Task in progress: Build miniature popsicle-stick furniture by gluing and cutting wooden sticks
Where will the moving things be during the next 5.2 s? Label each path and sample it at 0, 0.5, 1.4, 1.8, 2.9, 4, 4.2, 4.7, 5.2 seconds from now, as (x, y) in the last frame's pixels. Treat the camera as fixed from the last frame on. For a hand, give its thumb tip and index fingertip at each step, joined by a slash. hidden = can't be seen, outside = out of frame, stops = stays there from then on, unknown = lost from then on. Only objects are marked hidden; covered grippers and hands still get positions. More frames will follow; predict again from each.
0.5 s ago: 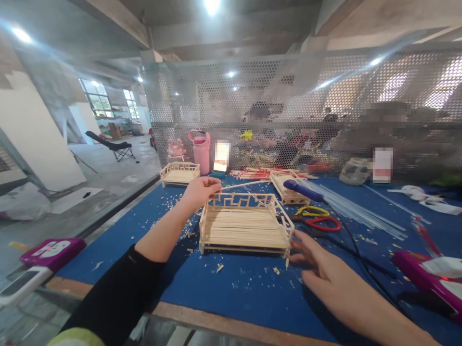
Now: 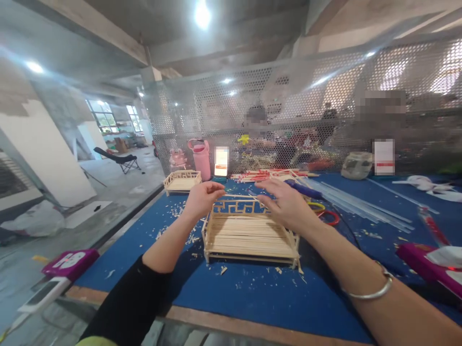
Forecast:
thin wooden stick: (239, 196) (242, 197) (243, 201) (245, 199) (243, 198) (249, 199) (250, 199) (202, 174) (209, 186)
blue hot glue gun: (305, 190) (305, 190) (305, 190) (305, 190) (305, 190) (297, 186) (293, 185) (308, 171) (298, 181)
left hand: (224, 191)/(224, 189) (228, 193)/(228, 190) (221, 196)/(223, 201) (223, 198)/(224, 203) (210, 184)/(221, 191) (239, 201)/(240, 206) (239, 203)/(240, 208) (202, 182)/(206, 188) (210, 192)/(213, 198)
right hand: (261, 190)/(254, 184) (260, 196)/(257, 200) (264, 201)/(263, 205) (266, 200)/(267, 203) (269, 198)/(268, 204) (296, 190)/(302, 182) (295, 192)/(294, 186) (301, 187)/(305, 181) (300, 186)/(307, 197)

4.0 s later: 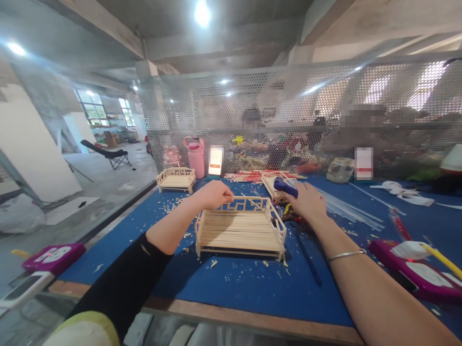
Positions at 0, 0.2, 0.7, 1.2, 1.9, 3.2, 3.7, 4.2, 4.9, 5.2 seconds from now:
thin wooden stick: (242, 198) (242, 199) (197, 172) (204, 184) (203, 183) (201, 188) (203, 187) (214, 180) (243, 194) (241, 195)
blue hot glue gun: (287, 188) (283, 187) (296, 173) (287, 182) (288, 174) (248, 181) (274, 185) (297, 182) (295, 190) (295, 190)
left hand: (232, 200)/(233, 205) (232, 202)/(233, 206) (196, 181)/(200, 186) (204, 191)/(207, 196) (202, 189)/(207, 193) (198, 194)/(205, 194) (200, 194)/(206, 194) (203, 188)/(205, 179) (228, 192)/(233, 183) (222, 183)/(224, 174)
right hand: (286, 192)/(292, 185) (285, 194)/(284, 188) (290, 188)/(294, 183) (288, 186)/(295, 197) (288, 179)/(291, 190) (248, 187)/(251, 188) (274, 192)/(276, 194) (296, 185)/(291, 180) (264, 194)/(261, 198) (263, 194)/(261, 198)

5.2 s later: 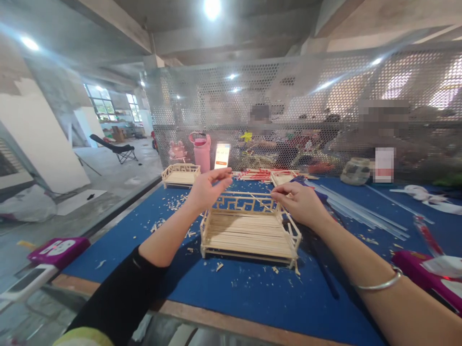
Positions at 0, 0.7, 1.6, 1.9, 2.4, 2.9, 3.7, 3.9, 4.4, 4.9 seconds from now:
left hand: (229, 180)/(232, 171) (220, 194)/(219, 196) (219, 189)/(219, 191) (201, 181)/(204, 182) (197, 191)/(199, 192) (205, 190)/(220, 192) (216, 205)/(218, 201) (216, 208)/(218, 207) (193, 201)/(194, 190) (182, 191)/(181, 182)
right hand: (274, 194)/(271, 197) (271, 196)/(270, 202) (275, 192)/(270, 193) (305, 182)/(318, 196) (283, 200)/(283, 207) (283, 196)/(267, 196) (282, 210)/(284, 214) (279, 216)/(276, 218) (281, 214)/(277, 217) (286, 196)/(282, 199)

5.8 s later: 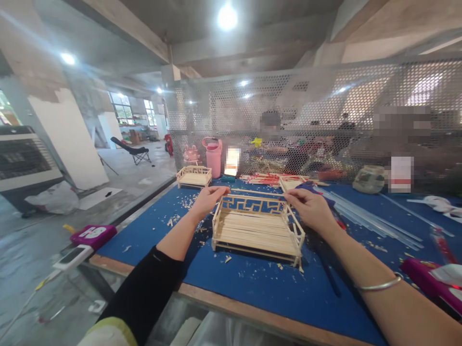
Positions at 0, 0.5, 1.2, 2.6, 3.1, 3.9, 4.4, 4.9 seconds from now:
thin wooden stick: (282, 185) (263, 185) (262, 185) (274, 191) (272, 238) (246, 207) (296, 212) (319, 232)
blue-handled cutting pliers: (326, 264) (326, 264) (326, 264) (326, 264) (331, 245) (386, 254) (336, 262) (344, 274)
left hand: (228, 189)/(230, 191) (229, 195)/(229, 197) (230, 193)/(229, 194) (257, 195)/(264, 185) (265, 226)/(267, 243) (264, 204)/(258, 204) (299, 209)/(291, 212) (322, 227)/(309, 231)
right hand: (286, 196)/(283, 198) (281, 193)/(279, 197) (282, 193)/(279, 197) (292, 190)/(288, 194) (320, 253)/(326, 235) (390, 250)/(359, 226) (336, 260)/(315, 233) (347, 286)/(317, 235)

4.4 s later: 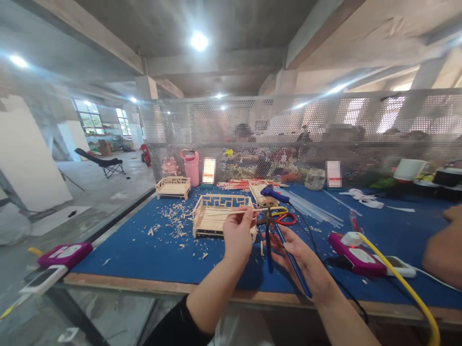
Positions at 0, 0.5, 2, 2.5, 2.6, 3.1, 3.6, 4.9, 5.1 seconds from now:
thin wooden stick: (253, 210) (266, 223) (282, 238) (264, 225) (262, 223) (253, 226) (233, 221) (224, 191) (224, 196)
blue-handled cutting pliers: (277, 242) (281, 248) (293, 264) (283, 243) (283, 242) (281, 237) (298, 232) hidden hidden
left hand: (254, 208)/(250, 211) (266, 218)/(262, 223) (279, 234)/(275, 239) (265, 223)/(265, 227) (264, 222)/(263, 225) (260, 223)/(262, 227) (241, 216)/(244, 220) (208, 185)/(209, 190) (212, 188)/(214, 193)
right hand: (278, 241)/(268, 225) (283, 257)/(269, 226) (270, 277)/(268, 252) (273, 255)/(270, 247) (276, 253)/(271, 247) (279, 250)/(270, 239) (294, 248)/(281, 236) (240, 193)/(237, 196) (238, 195)/(236, 199)

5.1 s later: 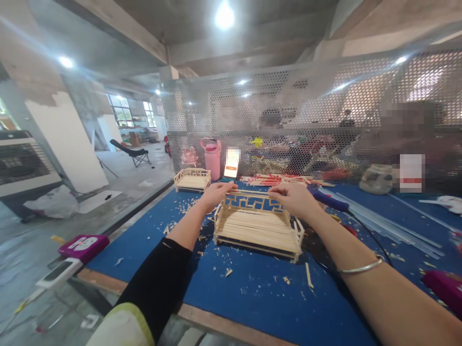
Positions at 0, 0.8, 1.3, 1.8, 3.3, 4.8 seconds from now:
thin wooden stick: (252, 192) (256, 192) (254, 191) (319, 224) (296, 239) (307, 244)
blue-handled cutting pliers: hidden hidden (328, 268) (328, 268) (344, 257) (339, 259)
left hand: (237, 182)/(238, 188) (240, 189)/(237, 190) (223, 174)/(228, 181) (321, 236)/(326, 246) (311, 240)/(311, 241) (309, 250)/(314, 262)
right hand: (270, 193)/(267, 197) (276, 194)/(273, 198) (279, 190)/(276, 193) (343, 239)/(332, 214) (353, 290)/(318, 234) (344, 277)/(319, 265)

